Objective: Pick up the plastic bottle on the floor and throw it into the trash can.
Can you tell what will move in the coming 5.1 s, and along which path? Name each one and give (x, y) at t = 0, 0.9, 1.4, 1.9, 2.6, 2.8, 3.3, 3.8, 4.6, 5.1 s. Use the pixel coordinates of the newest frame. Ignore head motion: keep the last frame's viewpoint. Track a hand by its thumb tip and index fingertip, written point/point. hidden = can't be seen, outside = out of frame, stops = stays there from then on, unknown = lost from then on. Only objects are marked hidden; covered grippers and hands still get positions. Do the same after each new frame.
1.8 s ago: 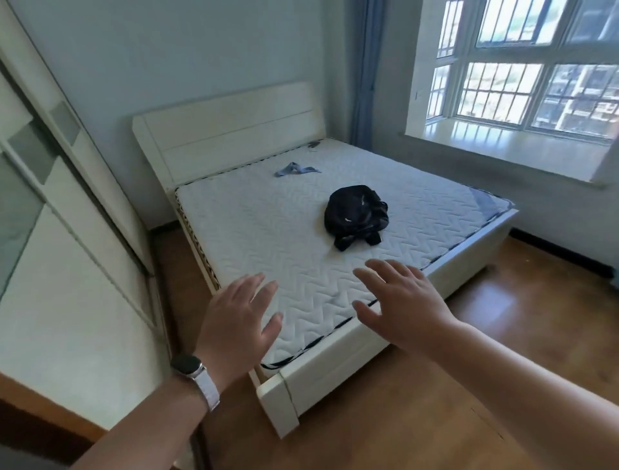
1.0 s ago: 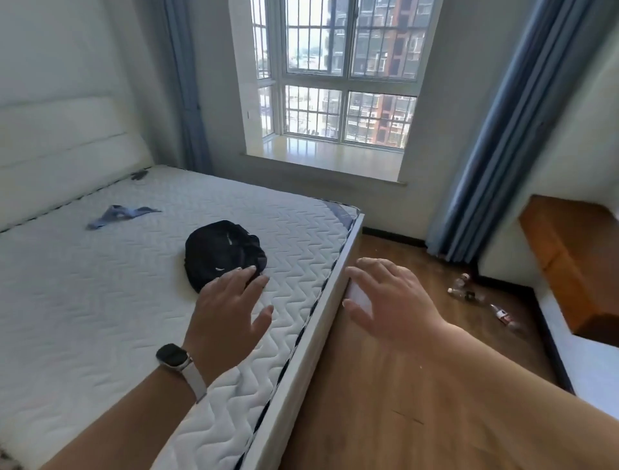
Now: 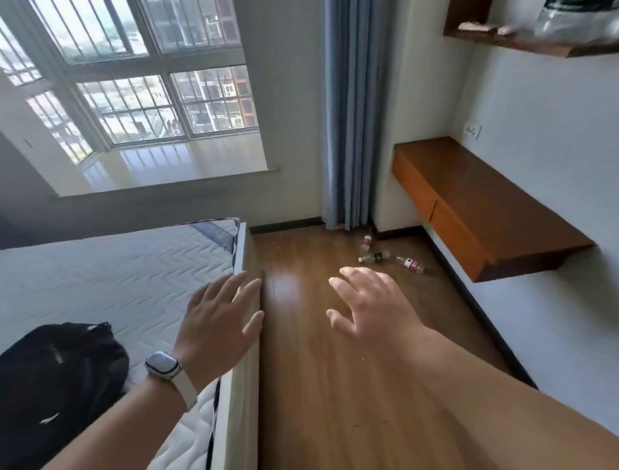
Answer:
clear plastic bottle with green label: (374, 258) (374, 258) (374, 258) (374, 258) (374, 258) (374, 258) (374, 258) (374, 258) (379, 258) (374, 237)
clear plastic bottle with red cap and label: (410, 265) (410, 265) (410, 265) (410, 265) (410, 265) (410, 265) (410, 265) (410, 265) (408, 267) (397, 245)
left hand: (258, 315)/(254, 288) (307, 198)/(308, 187) (302, 157)/(305, 151) (327, 148)/(329, 143) (368, 138)/(369, 138) (366, 150)/(367, 153) (366, 194)/(370, 191) (377, 244)/(380, 241) (379, 258)/(379, 249) (375, 236)/(372, 229)
right hand: (334, 313)/(340, 288) (347, 198)/(356, 192) (336, 160)/(346, 155) (357, 148)/(364, 146) (390, 140)/(394, 141) (388, 150)/(393, 149) (379, 196)/(385, 195) (391, 249)/(396, 247) (403, 266)/(408, 260) (393, 243)/(400, 237)

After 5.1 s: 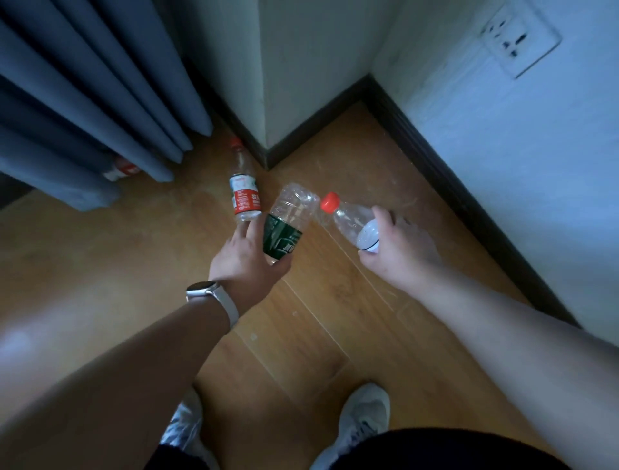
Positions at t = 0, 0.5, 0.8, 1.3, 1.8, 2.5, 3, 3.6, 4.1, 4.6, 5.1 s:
clear plastic bottle with green label: (282, 234) (45, 182) hidden hidden hidden hidden hidden hidden hidden hidden hidden
clear plastic bottle with red cap and label: (368, 234) (453, 219) hidden hidden hidden hidden hidden hidden hidden hidden hidden
right hand: (363, 252)/(376, 213) (391, 340)/(477, 111) unknown

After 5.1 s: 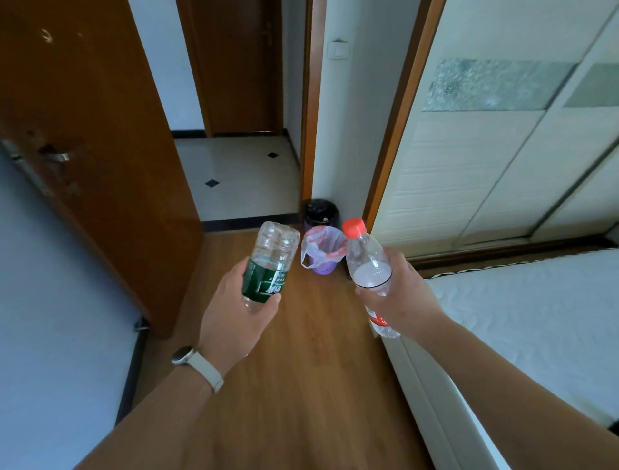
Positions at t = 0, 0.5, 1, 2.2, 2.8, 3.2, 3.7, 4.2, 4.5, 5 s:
clear plastic bottle with green label: (267, 274) (298, 200) (301, 155) (266, 113) (306, 114) (316, 137) (319, 180) (319, 200) (321, 190) (321, 190)
clear plastic bottle with red cap and label: (372, 277) (354, 215) (343, 183) (309, 138) (330, 143) (335, 165) (330, 197) (321, 216) stops
left hand: (278, 296)/(259, 260) (305, 217)/(291, 197) (306, 172)/(295, 154) (269, 123)/(266, 116) (307, 124)/(307, 117) (317, 145)/(317, 139) (319, 185)/(320, 181) (317, 206)/(318, 202) (313, 196)/(316, 195) (316, 161)/(321, 160)
right hand: (356, 287)/(374, 258) (346, 210)/(359, 192) (340, 173)/(346, 167) (298, 126)/(310, 119) (323, 130)/(335, 129) (328, 153)/(339, 153) (324, 187)/(333, 189) (320, 207)/(329, 211) (324, 200)/(330, 203) (325, 163)/(331, 167)

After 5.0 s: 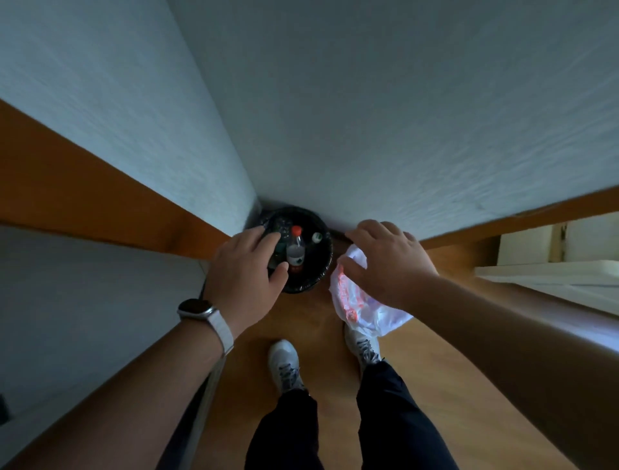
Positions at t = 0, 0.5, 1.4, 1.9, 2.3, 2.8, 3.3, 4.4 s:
left hand: (283, 263)/(274, 235) (362, 297)/(344, 212) unknown
right hand: (341, 257)/(347, 233) (540, 346)/(542, 246) unknown

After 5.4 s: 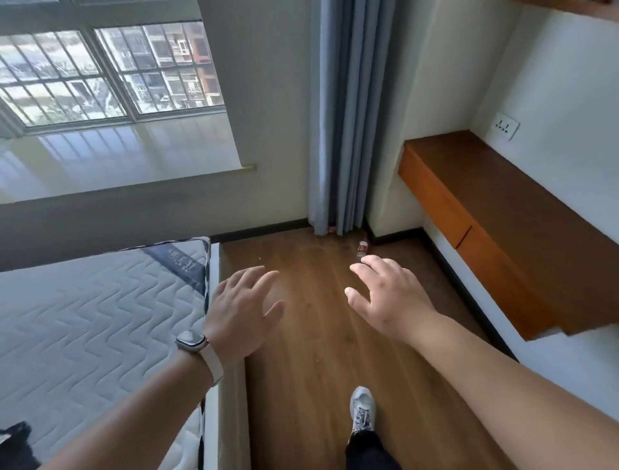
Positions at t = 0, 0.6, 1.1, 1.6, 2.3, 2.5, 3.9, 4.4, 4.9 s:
left hand: (282, 302)/(275, 274) (337, 195)/(326, 182) (321, 162)/(316, 152) (309, 138)/(310, 132) (336, 140)/(336, 137) (345, 140)/(344, 140) (338, 234)/(337, 224) (333, 229)/(331, 226) (332, 241)/(332, 234)
right hand: (349, 289)/(356, 272) (384, 187)/(382, 186) (354, 157)/(359, 158) (334, 129)/(343, 133) (361, 130)/(367, 136) (366, 138)/(371, 142) (358, 245)/(367, 242) (356, 250)/(367, 246) (355, 252)/(365, 249)

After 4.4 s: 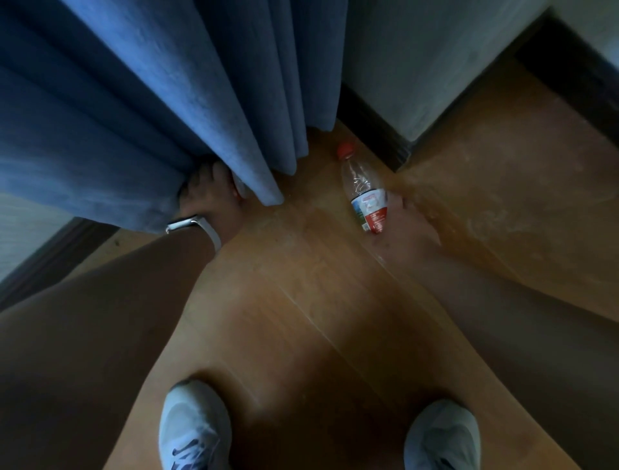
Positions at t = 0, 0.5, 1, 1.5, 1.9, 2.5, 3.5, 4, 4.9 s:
clear plastic bottle with red cap and label: (368, 203) (367, 212) (386, 204) hidden hidden hidden hidden hidden hidden
clear plastic bottle with red cap and label: (230, 186) (247, 225) (287, 259) hidden hidden hidden hidden hidden hidden
left hand: (238, 187)/(224, 176) (261, 240)/(248, 210) (296, 284)/(286, 237) unknown
right hand: (362, 234)/(388, 195) (364, 246)/(388, 211) (382, 250)/(410, 214) unknown

